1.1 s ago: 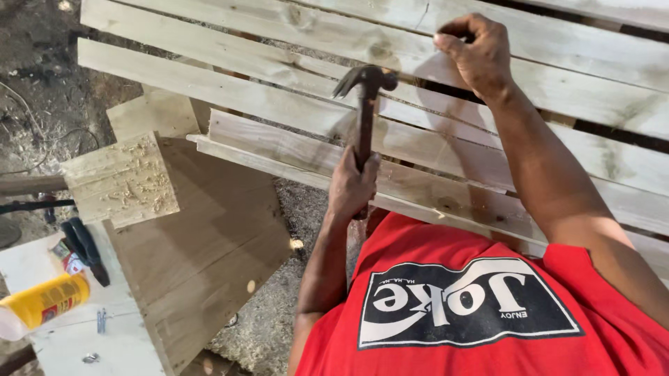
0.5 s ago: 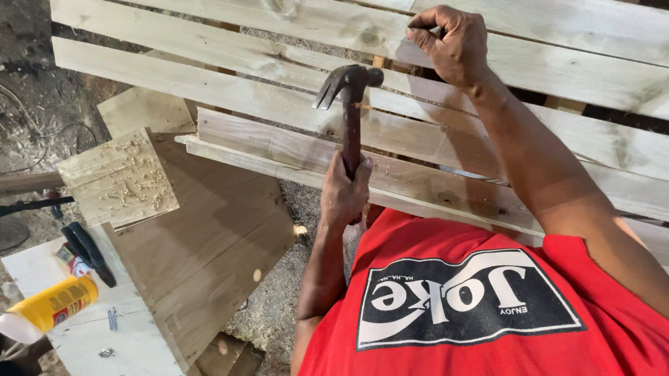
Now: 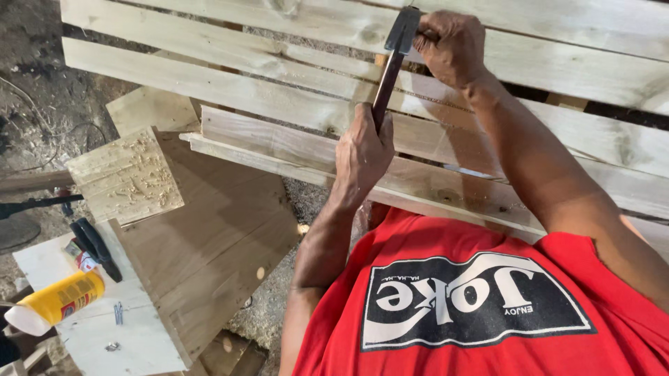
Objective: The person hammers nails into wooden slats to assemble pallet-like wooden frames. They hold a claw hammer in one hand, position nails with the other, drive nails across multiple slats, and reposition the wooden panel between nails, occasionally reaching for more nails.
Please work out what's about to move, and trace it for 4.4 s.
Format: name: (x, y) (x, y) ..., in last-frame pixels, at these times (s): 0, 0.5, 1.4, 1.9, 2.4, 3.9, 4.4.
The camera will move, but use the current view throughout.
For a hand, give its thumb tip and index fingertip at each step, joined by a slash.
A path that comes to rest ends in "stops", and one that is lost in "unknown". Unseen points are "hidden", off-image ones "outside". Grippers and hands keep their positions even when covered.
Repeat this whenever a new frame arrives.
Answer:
claw hammer with dark handle: (389, 75) (377, 67) (372, 88) (338, 107) (344, 122) (395, 114) (344, 130)
small steel nail: hidden hidden (402, 144) (397, 80) (391, 80) hidden hidden
left hand: (392, 114)/(374, 112) (383, 113)/(367, 112) (398, 143)/(380, 131) (370, 156)/(353, 151) (366, 167)/(355, 168) (409, 170)/(391, 157) (386, 169)/(366, 162)
right hand: (413, 36)/(418, 34) (429, 32)/(424, 23) (405, 148)/(404, 136) (399, 87)/(400, 78) (389, 83)/(394, 75) (401, 193)/(385, 169) (401, 176)/(398, 164)

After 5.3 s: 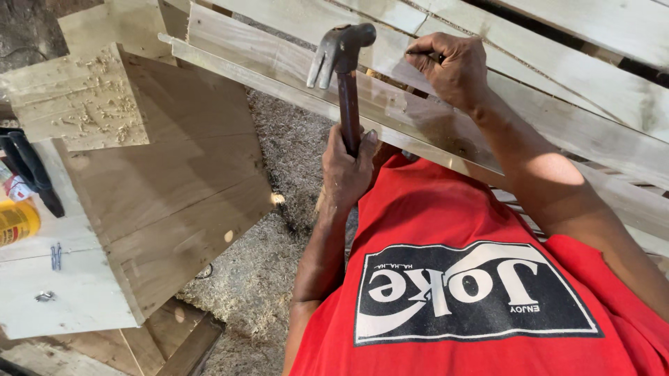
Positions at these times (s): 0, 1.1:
claw hammer with dark handle: (347, 84) (379, 106)
small steel nail: (407, 54) (428, 49)
left hand: (373, 134)/(357, 131) (384, 148)/(366, 141)
right hand: (406, 55)/(413, 49) (432, 60)/(436, 44)

